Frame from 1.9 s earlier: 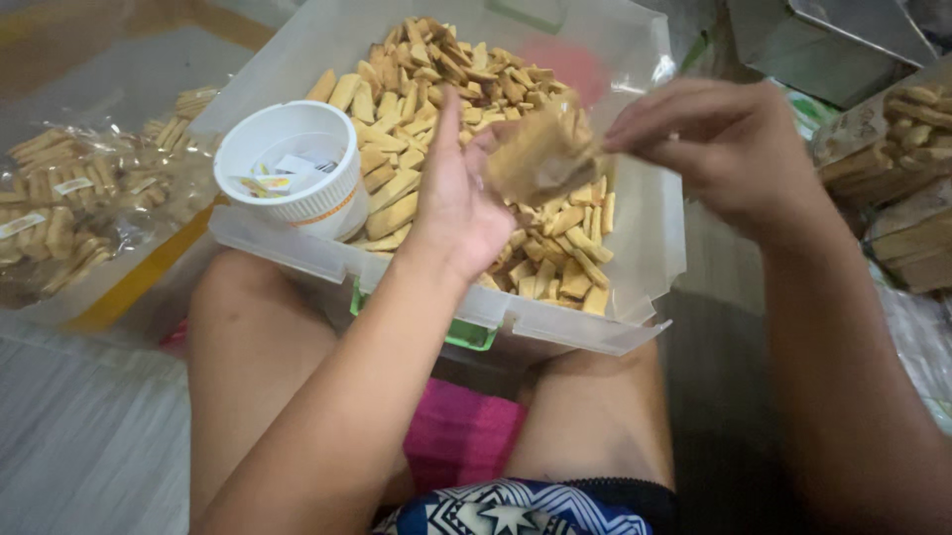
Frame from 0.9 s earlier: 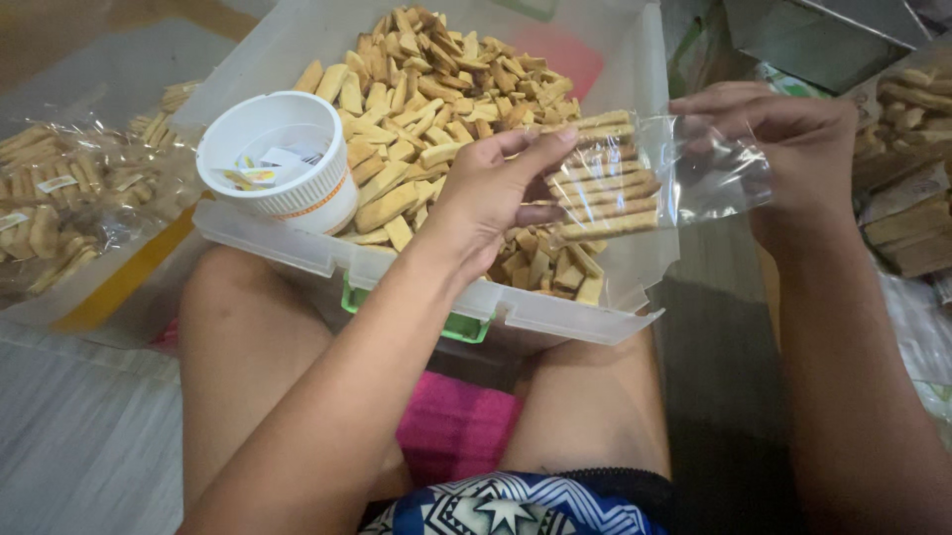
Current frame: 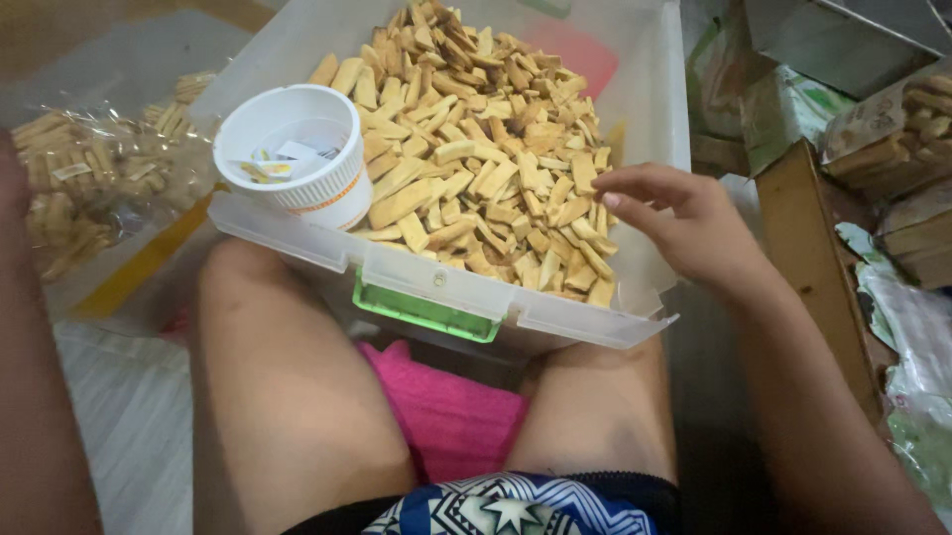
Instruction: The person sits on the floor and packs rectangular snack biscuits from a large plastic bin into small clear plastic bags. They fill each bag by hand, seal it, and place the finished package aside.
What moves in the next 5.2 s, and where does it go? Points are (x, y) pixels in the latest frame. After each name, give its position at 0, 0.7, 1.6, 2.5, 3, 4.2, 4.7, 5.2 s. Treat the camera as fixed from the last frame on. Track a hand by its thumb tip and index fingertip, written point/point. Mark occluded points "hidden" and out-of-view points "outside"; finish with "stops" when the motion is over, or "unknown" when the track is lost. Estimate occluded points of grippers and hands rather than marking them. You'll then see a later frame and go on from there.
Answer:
small clear plastic bag: hidden hidden (573, 215) (557, 220) (555, 185) (565, 215) (560, 219) (547, 221)
left hand: (31, 37)/(36, 52) outside/(117, 0) (579, 158)/(574, 156) (538, 147)/(534, 159) (522, 132)/(523, 127) (543, 143)/(547, 156) (547, 167)/(542, 157) (551, 184)/(550, 164)
right hand: (609, 206)/(598, 190) (876, 297)/(930, 316) (594, 187)/(596, 172) (585, 177)/(578, 173) (598, 171)/(587, 172) (603, 169)/(602, 176) (597, 174)/(596, 186) (556, 194)/(563, 159)

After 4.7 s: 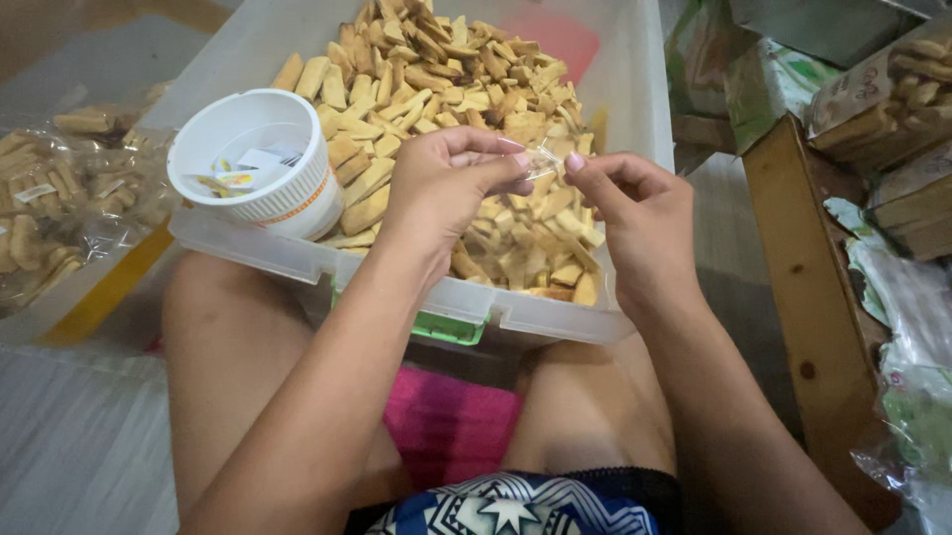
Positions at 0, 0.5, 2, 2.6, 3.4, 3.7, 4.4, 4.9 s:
small clear plastic bag: (538, 215) (524, 219) (509, 231) (505, 228) (521, 197) (503, 166) (484, 149) (530, 172)
rectangular golden biscuit: hidden hidden hidden hidden hidden hidden (519, 284) (543, 160)
left hand: (522, 162)/(517, 152) (527, 179)/(525, 158) (506, 156)/(511, 167) (503, 154)/(510, 162) (481, 159)/(488, 148) (452, 141)/(467, 122) (452, 138)/(448, 104) (518, 187)/(518, 122)
right hand: (574, 167)/(573, 179) (530, 191)/(535, 154) (509, 210)/(510, 205) (513, 204)/(523, 202) (518, 187)/(515, 157) (522, 161)/(546, 146) (552, 296)/(531, 284) (537, 169)/(561, 148)

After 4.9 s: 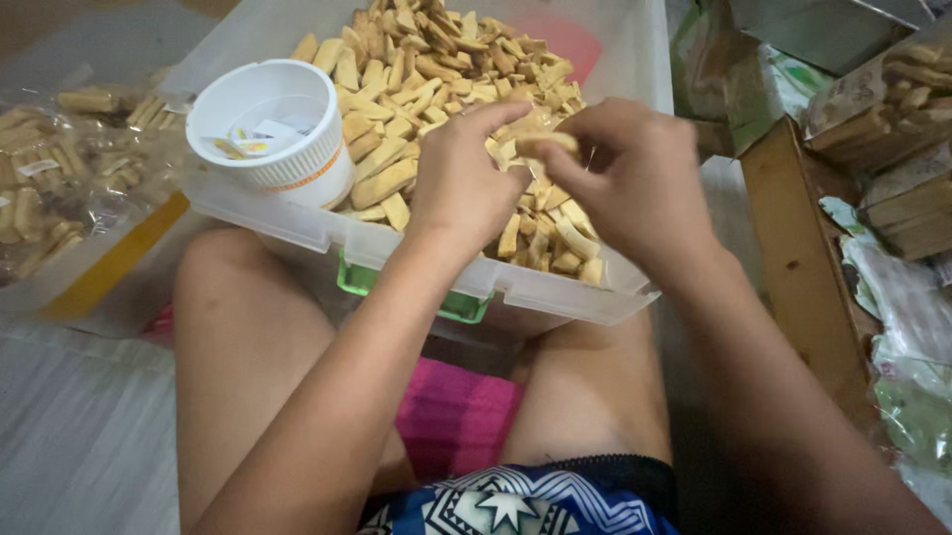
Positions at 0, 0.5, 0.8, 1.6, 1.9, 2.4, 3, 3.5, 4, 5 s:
small clear plastic bag: (533, 156) (526, 133) (520, 119) (508, 86) (527, 90) (550, 93) (533, 101) (538, 107) (517, 103) (482, 53)
rectangular golden biscuit: (546, 143) (555, 119) (515, 104) (485, 103) (491, 102) (510, 111) (497, 116) hidden hidden hidden
left hand: (521, 171)/(522, 109) (532, 123)/(493, 86) (480, 97)/(482, 105) (493, 92)/(500, 79) (495, 96)/(507, 96) (496, 100)/(499, 92) (496, 103)/(500, 102) (493, 99)/(498, 106) (457, 86)/(461, 98) (447, 70)/(457, 70)
right hand: (540, 151)/(563, 132) (551, 136)/(558, 121) (520, 120)/(530, 97) (507, 155)/(521, 119) (508, 147)/(529, 115) (514, 145)/(531, 104) (511, 135)/(515, 105) (520, 149)/(527, 121) (548, 185)/(553, 158) (526, 178)/(525, 166)

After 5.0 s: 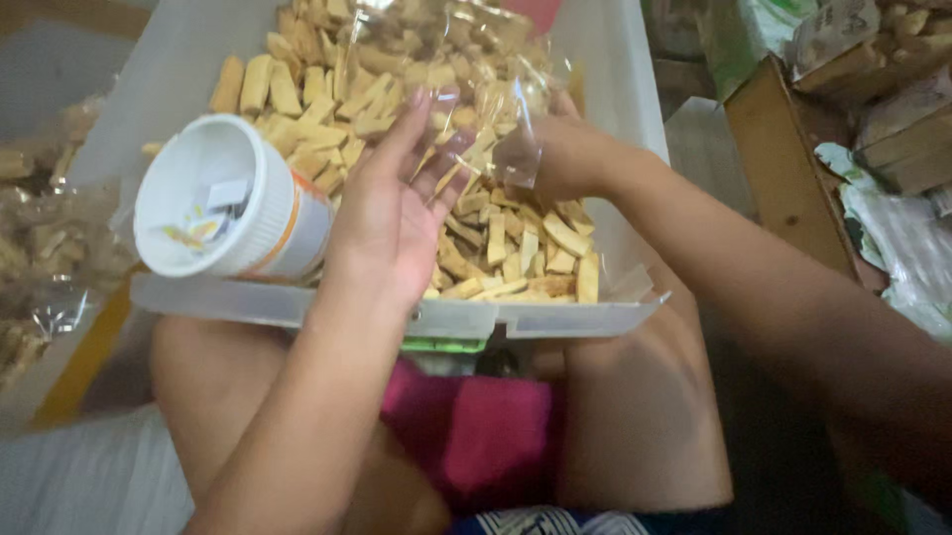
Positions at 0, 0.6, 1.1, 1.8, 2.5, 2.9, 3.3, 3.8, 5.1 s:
small clear plastic bag: (454, 82) (483, 94) (478, 92) (485, 108) (509, 128) (505, 105) (501, 115) (505, 113) (506, 106)
rectangular golden biscuit: hidden hidden (390, 122) (420, 126) (436, 138) (437, 140) (439, 137) (429, 133) (431, 133)
rectangular golden biscuit: hidden hidden (617, 125) (539, 145) (552, 130) (518, 126) (485, 115) (475, 127) (474, 129)
left hand: (414, 110)/(426, 99) (432, 116)/(442, 103) (420, 118)/(429, 109) (440, 127)/(446, 122) (452, 139)/(469, 133) (461, 146)/(477, 138) (464, 136)/(474, 133) (446, 128)/(449, 127) (453, 130)/(460, 130)
right hand: (514, 194)/(512, 180) (525, 200)/(519, 179) (660, 141)/(665, 127) (574, 175)/(587, 145) (578, 171)/(600, 141) (545, 162)/(568, 139) (513, 161)/(533, 118) (502, 169)/(518, 133) (501, 160)/(518, 129)

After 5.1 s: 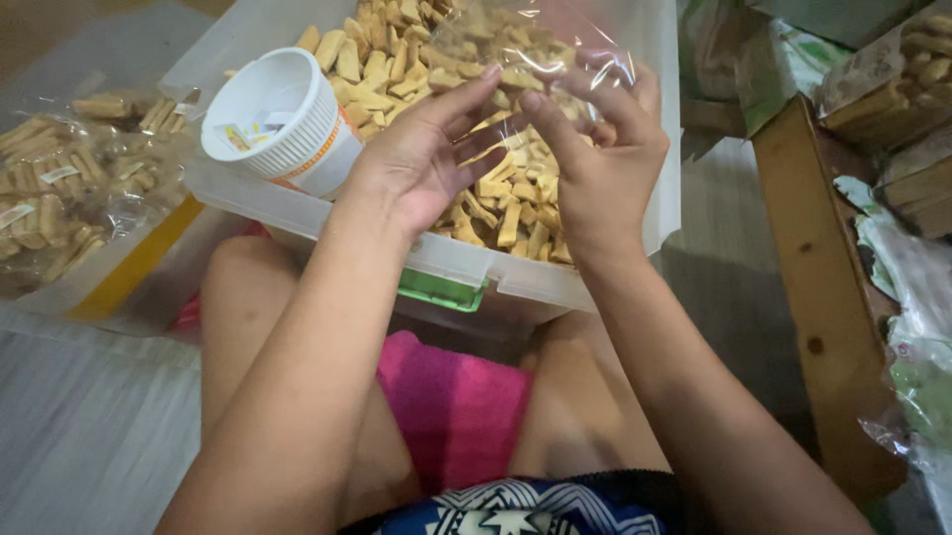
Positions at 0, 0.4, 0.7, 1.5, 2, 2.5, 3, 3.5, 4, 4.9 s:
small clear plastic bag: (533, 52) (526, 71) (556, 75) (532, 76) (538, 87) (518, 86) (503, 75) (516, 76) (506, 82) (517, 82)
rectangular golden biscuit: (464, 82) (468, 85) (507, 102) (485, 94) (479, 98) (474, 94) (462, 85) (461, 92) (454, 91) (465, 89)
rectangular golden biscuit: (503, 74) (493, 72) (497, 83) (499, 70) (474, 78) (463, 75) (449, 68) (449, 72) (438, 75) (452, 69)
rectangular golden biscuit: hidden hidden hidden hidden hidden hidden hidden hidden (609, 72) (551, 96)
left hand: (484, 76)/(489, 83) (488, 83)/(496, 83) (510, 98)/(509, 92) (481, 77)/(484, 75) (480, 78)/(481, 83) (470, 77)/(460, 74) (454, 69)/(448, 58) (459, 74)/(456, 72) (452, 71)/(457, 76) (460, 68)/(465, 71)
right hand: (526, 97)/(542, 69) (517, 102)/(537, 67) (584, 46)/(639, 19) (525, 100)/(554, 73) (544, 103)/(547, 63) (616, 96)/(614, 75) (582, 119)/(576, 87) (495, 216)/(476, 187) (593, 89)/(596, 59) (594, 121)/(611, 92)

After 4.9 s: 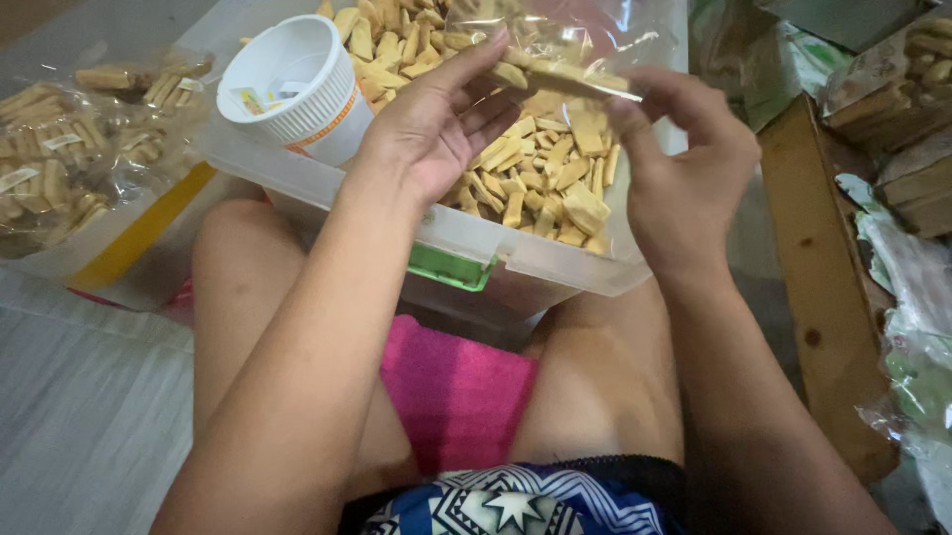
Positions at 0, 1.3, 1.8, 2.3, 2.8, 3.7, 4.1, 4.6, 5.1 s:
small clear plastic bag: (547, 62) (567, 93) (559, 102) (566, 106) (549, 105) (530, 75) (520, 70) (524, 78) (527, 70)
rectangular golden biscuit: (494, 68) (515, 144) (511, 154) (522, 154) (509, 157) (495, 125) stops
rectangular golden biscuit: (483, 48) (522, 127) (518, 137) (526, 139) (514, 141) (495, 109) (484, 102) (489, 107) (486, 110)
rectangular golden biscuit: (580, 77) (557, 48) (537, 60) (541, 51) (530, 55) (485, 19) (472, 15) (485, 19) (484, 18)
rectangular golden biscuit: hidden hidden hidden hidden hidden hidden (643, 61) (641, 57) (594, 70)
left hand: (492, 46)/(495, 51) (518, 30)/(535, 62) (536, 53)/(538, 71) (537, 48)/(545, 77) (527, 51)/(535, 72) (478, 23)/(488, 26) (456, 23)/(467, 30) (467, 18)/(485, 21) (471, 19)/(487, 28)
right hand: (621, 103)/(640, 75) (583, 78)/(604, 46) (565, 82)/(587, 55) (568, 75)/(594, 53) (561, 81)/(582, 58) (525, 238)/(501, 223) (649, 64)/(648, 49) (684, 47)/(685, 35) (620, 88)/(640, 52)

